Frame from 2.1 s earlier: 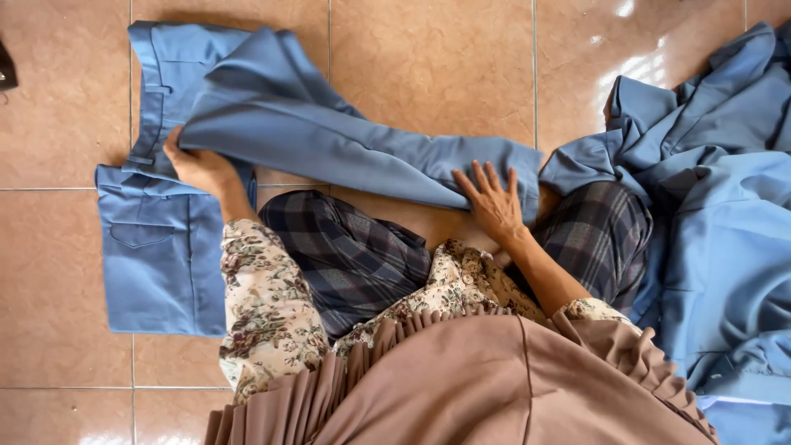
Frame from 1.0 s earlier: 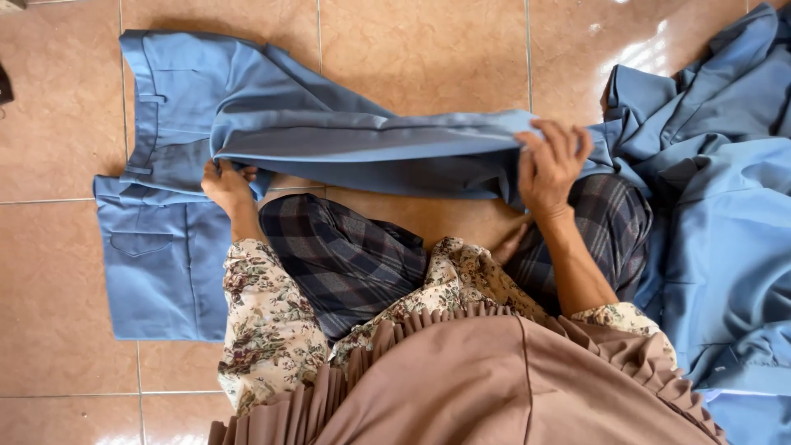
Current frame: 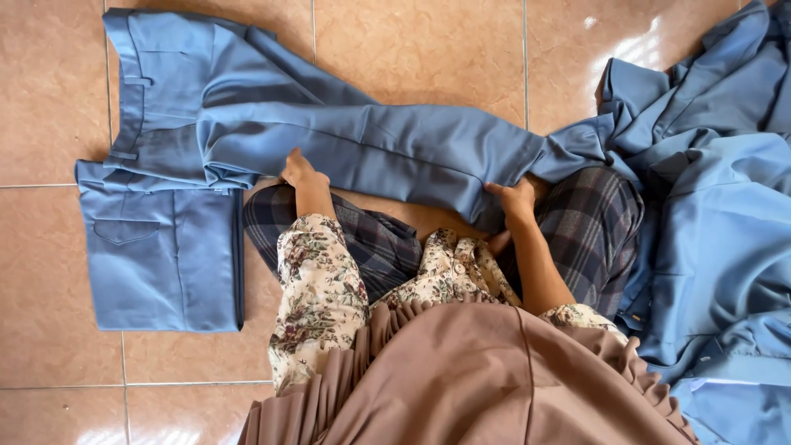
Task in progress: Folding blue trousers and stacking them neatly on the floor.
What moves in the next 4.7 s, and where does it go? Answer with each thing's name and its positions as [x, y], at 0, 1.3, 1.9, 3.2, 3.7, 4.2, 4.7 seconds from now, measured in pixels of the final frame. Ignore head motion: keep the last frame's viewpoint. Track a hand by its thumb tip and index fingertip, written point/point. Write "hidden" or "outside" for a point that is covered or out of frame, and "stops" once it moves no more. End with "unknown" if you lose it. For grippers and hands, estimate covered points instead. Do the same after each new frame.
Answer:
blue trousers: [315, 130] [331, 119] [323, 107] [326, 133] [400, 138] [385, 137] [348, 132]
left hand: [291, 145]/[289, 163] [272, 145]/[290, 165] [361, 118]/[362, 122] [379, 112]/[377, 93] [483, 172]/[483, 141] [459, 145]/[471, 143] [365, 160]/[347, 152]
right hand: [487, 182]/[512, 176] [571, 120]/[579, 120] [558, 167]/[580, 150] [556, 165]/[573, 146] [667, 179]/[682, 141] [493, 157]/[519, 98] [506, 148]/[518, 124]

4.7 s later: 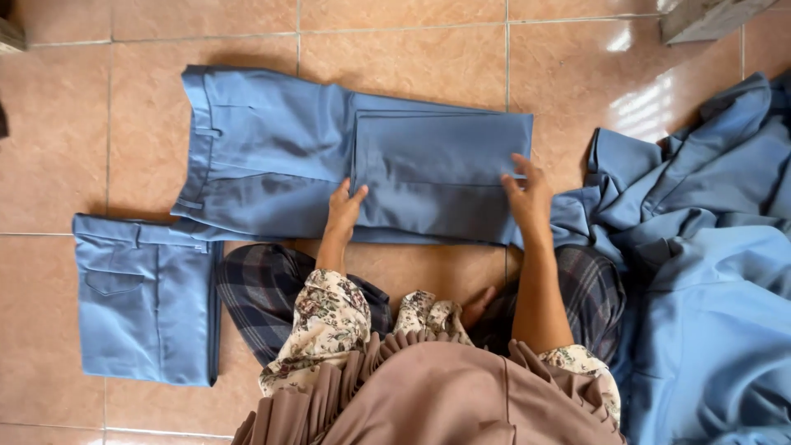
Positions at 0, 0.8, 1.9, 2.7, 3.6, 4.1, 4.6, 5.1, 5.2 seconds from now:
blue trousers: [352, 161] [351, 147] [357, 160] [483, 155] [504, 167] [479, 169] [414, 160] [416, 167] [405, 171]
left hand: [367, 187]/[351, 180] [367, 132]/[355, 142] [364, 186]/[358, 169] [483, 211]/[486, 179] [346, 190]/[338, 179] [353, 217]/[336, 197] [338, 212]/[331, 198] [364, 203]/[360, 206] [353, 209]/[358, 204]
right hand: [502, 178]/[513, 156] [463, 206]/[452, 175] [523, 175]/[525, 176] [650, 141]/[653, 140] [663, 141]/[671, 141] [587, 114]/[599, 112] [430, 199]/[431, 180] [445, 257]/[452, 206] [449, 254]/[451, 206]

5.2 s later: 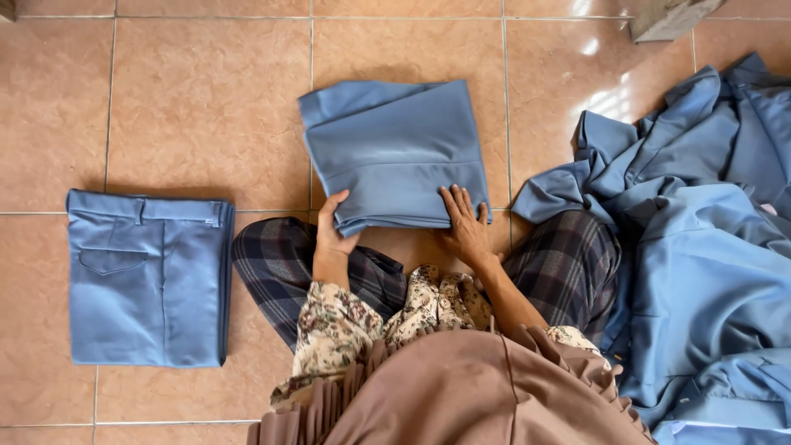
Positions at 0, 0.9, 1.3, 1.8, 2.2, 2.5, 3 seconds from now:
blue trousers: [395, 155] [408, 136] [400, 131] [398, 125] [396, 124] [396, 129] [402, 132]
left hand: [344, 194]/[348, 190] [395, 152]/[384, 137] [306, 178]/[313, 169] [311, 182]/[305, 179] [303, 166]/[304, 179] [318, 182]/[309, 189] [312, 162]/[303, 161]
right hand: [441, 237]/[442, 189] [463, 207]/[486, 184] [467, 204]/[469, 199] [464, 216]/[468, 214] [454, 192]/[461, 198] [462, 173]/[466, 179] [443, 219]/[450, 228]

